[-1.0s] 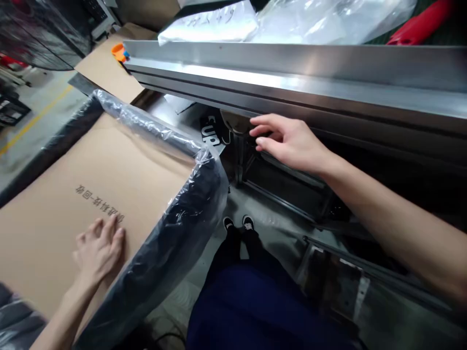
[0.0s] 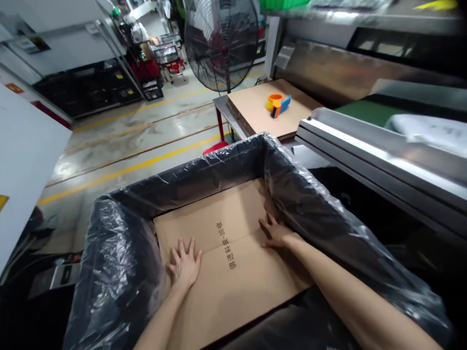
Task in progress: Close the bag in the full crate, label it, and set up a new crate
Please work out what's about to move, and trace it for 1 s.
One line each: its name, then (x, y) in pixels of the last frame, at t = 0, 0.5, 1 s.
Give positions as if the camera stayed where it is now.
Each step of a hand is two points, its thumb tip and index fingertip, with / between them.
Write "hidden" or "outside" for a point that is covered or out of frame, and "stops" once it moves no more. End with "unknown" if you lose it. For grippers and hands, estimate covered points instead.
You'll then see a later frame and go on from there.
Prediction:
left hand: (198, 251)/(193, 240) (190, 235)/(184, 227) (193, 226)/(188, 217)
right hand: (264, 241)/(260, 221) (256, 220)/(255, 202) (267, 240)/(254, 220)

